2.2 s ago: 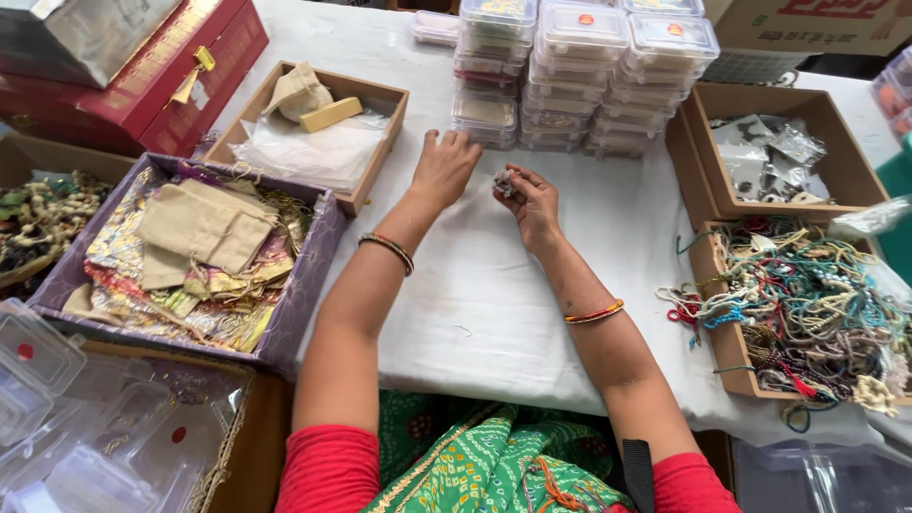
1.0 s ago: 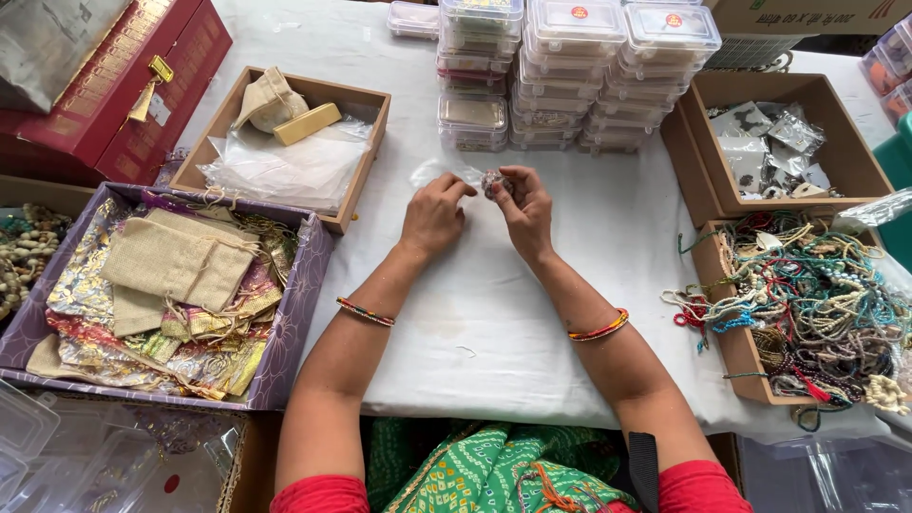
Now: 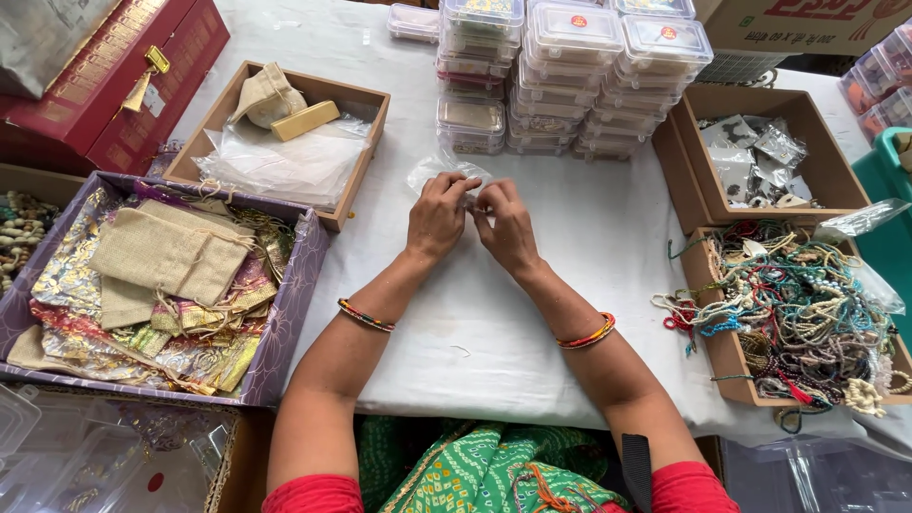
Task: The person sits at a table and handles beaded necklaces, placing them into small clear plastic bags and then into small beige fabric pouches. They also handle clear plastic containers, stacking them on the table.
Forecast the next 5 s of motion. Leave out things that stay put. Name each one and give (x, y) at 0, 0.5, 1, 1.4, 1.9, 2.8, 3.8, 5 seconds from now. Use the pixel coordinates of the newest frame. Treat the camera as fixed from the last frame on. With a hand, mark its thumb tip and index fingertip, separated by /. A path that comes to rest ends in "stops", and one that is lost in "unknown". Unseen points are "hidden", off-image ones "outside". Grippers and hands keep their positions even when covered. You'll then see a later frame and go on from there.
purple-grey beaded necklace: (472, 219) (476, 228) (480, 238) (490, 231) (484, 226) hidden (488, 228) (473, 217)
small clear plastic bag: (447, 177) (452, 190) (480, 204) (480, 207) (479, 213) (485, 215) (484, 206) (469, 214)
left hand: (461, 200)/(477, 179) (453, 185)/(463, 172) (480, 199)/(479, 199) (469, 194)/(465, 192) (448, 208)/(464, 197) (482, 204)/(479, 174) (477, 201)/(481, 202) (449, 205)/(467, 202)
right hand: (474, 209)/(479, 201) (473, 211)/(471, 208) (501, 174)/(522, 150) (495, 205)/(494, 200) (497, 220)/(488, 201) (482, 210)/(486, 202) (494, 199)/(496, 207) (469, 246)/(475, 203)

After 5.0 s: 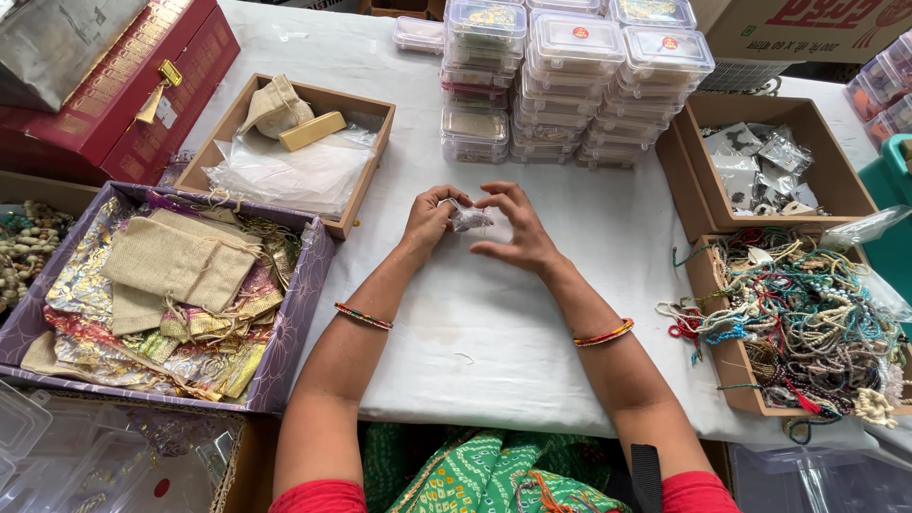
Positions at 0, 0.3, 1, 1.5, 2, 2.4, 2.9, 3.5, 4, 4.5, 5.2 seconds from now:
purple-grey beaded necklace: (475, 221) (484, 210) (472, 219) (476, 221) (475, 221) (475, 218) (481, 219) (503, 189) (494, 220) (489, 219) hidden
small clear plastic bag: (470, 218) (475, 204) (469, 207) (472, 220) (470, 218) (471, 215) (477, 216) (499, 183) (489, 211) (482, 213) (491, 203)
small beige fabric pouch: (276, 108) (276, 108) (276, 108) (276, 108) (255, 105) (269, 105) (399, 77) (453, 177) (449, 177) (458, 179) (475, 166)
left hand: (451, 209)/(469, 206) (449, 194)/(471, 191) (461, 190)/(459, 196) (373, 85)/(351, 54) (307, 81)/(294, 102) (345, 117)/(317, 100) (383, 81)/(390, 79) (475, 208)/(460, 193) (462, 188)/(456, 182) (468, 190)/(472, 182) (480, 206)/(493, 180)
right hand: (471, 250)/(476, 206) (483, 221)/(486, 200) (480, 214)/(482, 204) (480, 217)/(482, 211) (479, 214)/(481, 212) (481, 212)/(483, 209) (486, 210)/(487, 208) (511, 193)/(516, 189) (499, 211)/(500, 204) (491, 216)/(491, 207) (500, 195)/(497, 194)

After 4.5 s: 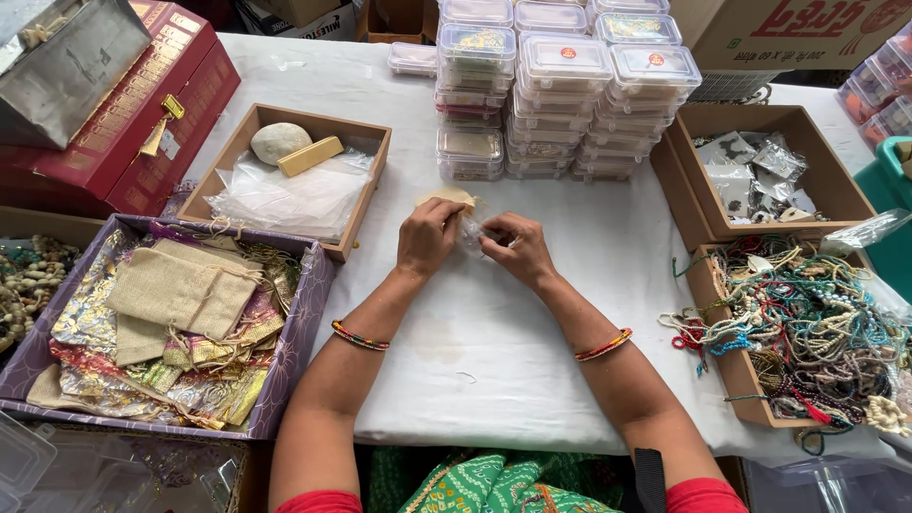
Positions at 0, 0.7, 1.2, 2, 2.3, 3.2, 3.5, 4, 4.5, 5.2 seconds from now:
small clear plastic bag: (473, 235) (482, 225) (488, 218) hidden hidden hidden hidden hidden hidden hidden
small beige fabric pouch: (446, 204) (462, 191) (477, 176) (467, 199) (477, 206) (487, 214) (485, 208) (481, 218) (471, 198) (479, 219)
left hand: (458, 214)/(461, 205) (470, 230)/(482, 203) (477, 224)/(486, 198) (478, 216)/(472, 209) (483, 227)/(478, 202) (479, 243)/(472, 222) (477, 242)/(478, 217) (483, 224)/(479, 208) (457, 194)/(451, 195) (473, 226)/(476, 204)
right hand: (482, 238)/(482, 229) (491, 217)/(488, 216) (503, 207)/(500, 198) (487, 219)/(508, 205) (495, 223)/(496, 212) (495, 234)/(494, 210) (506, 236)/(500, 216) (494, 217)/(492, 208) (488, 216)/(508, 180) (480, 237)/(480, 220)

